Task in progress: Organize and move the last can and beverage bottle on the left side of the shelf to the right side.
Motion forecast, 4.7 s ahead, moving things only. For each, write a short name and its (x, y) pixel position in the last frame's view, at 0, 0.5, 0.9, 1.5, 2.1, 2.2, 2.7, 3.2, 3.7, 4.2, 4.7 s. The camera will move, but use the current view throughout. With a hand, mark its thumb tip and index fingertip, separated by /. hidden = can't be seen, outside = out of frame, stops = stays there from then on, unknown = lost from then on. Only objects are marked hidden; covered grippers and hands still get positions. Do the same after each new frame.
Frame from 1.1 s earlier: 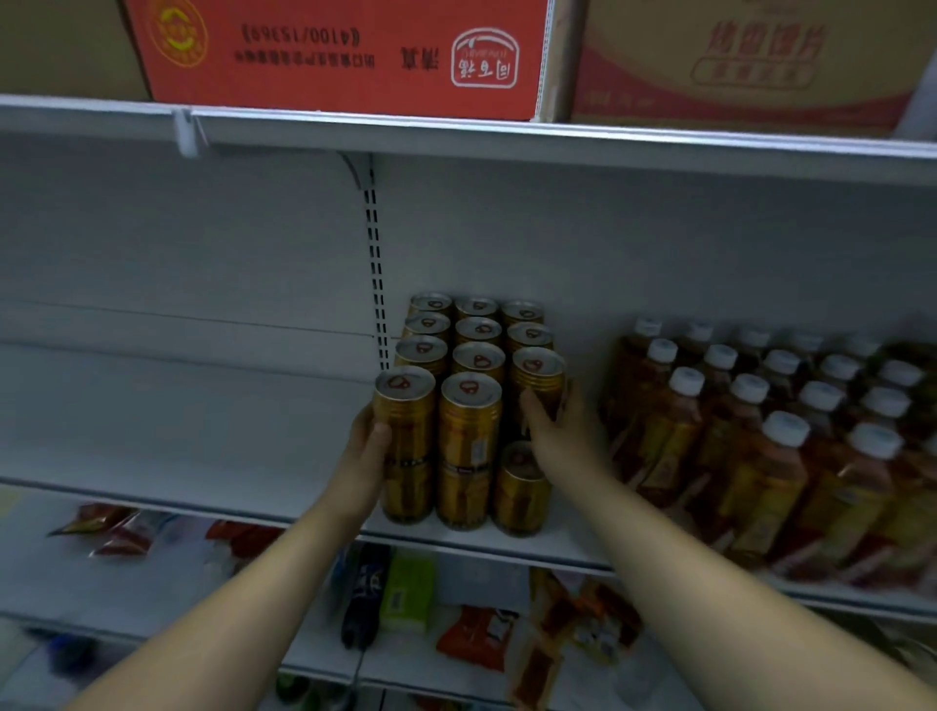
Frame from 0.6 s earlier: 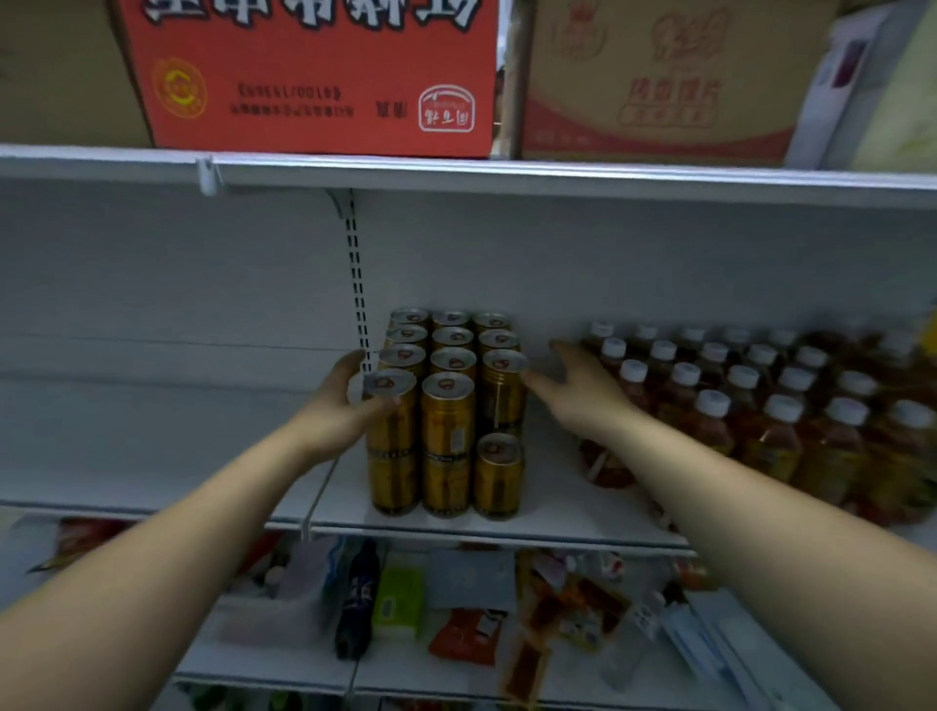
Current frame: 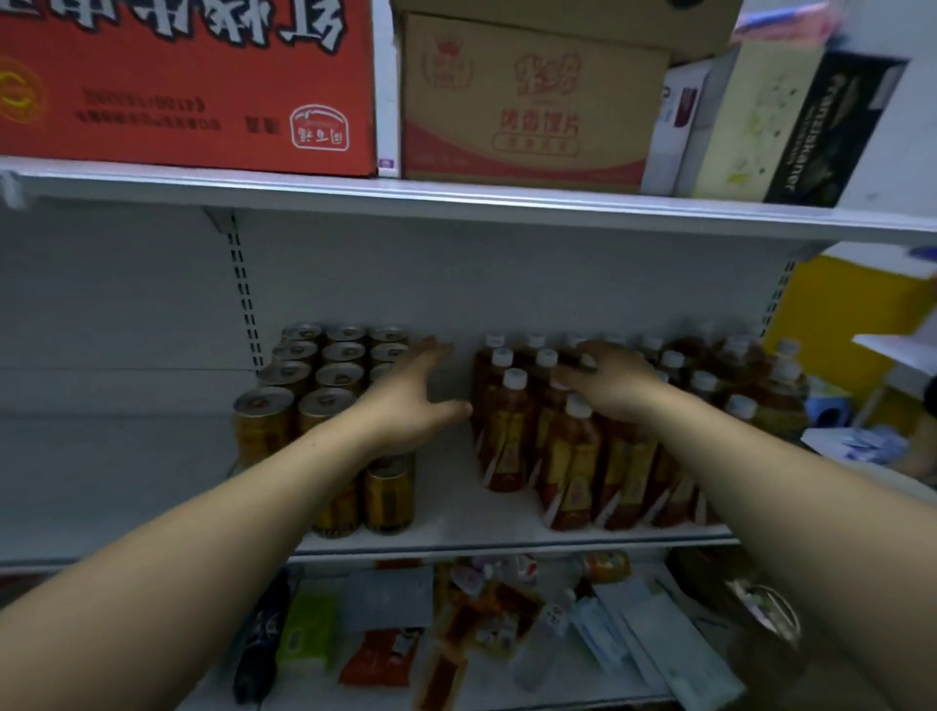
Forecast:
large energy drink bottle with yellow lightning label: (780, 399) (780, 399) (780, 399) (780, 399) (780, 399) (780, 399) (780, 399) (780, 399) (800, 404) (786, 404) (821, 404)
left hand: (474, 401)/(454, 338) (554, 421)/(511, 365) (555, 422)/(521, 373) (575, 434)/(517, 397) (529, 409)/(478, 388) (536, 417)/(493, 397) (609, 441)/(570, 386) (723, 449)/(683, 377) (822, 404)/(756, 352) (785, 437)/(731, 359) (782, 396)/(710, 354)
right hand: (552, 364)/(564, 359) (579, 374)/(581, 347) (577, 370)/(576, 359) (612, 384)/(600, 369) (655, 390)/(648, 367) (668, 394)/(666, 364) (701, 407)/(700, 372) (758, 381)/(757, 361) (786, 341)/(784, 325) (749, 361)/(750, 328) (766, 338)/(765, 305)

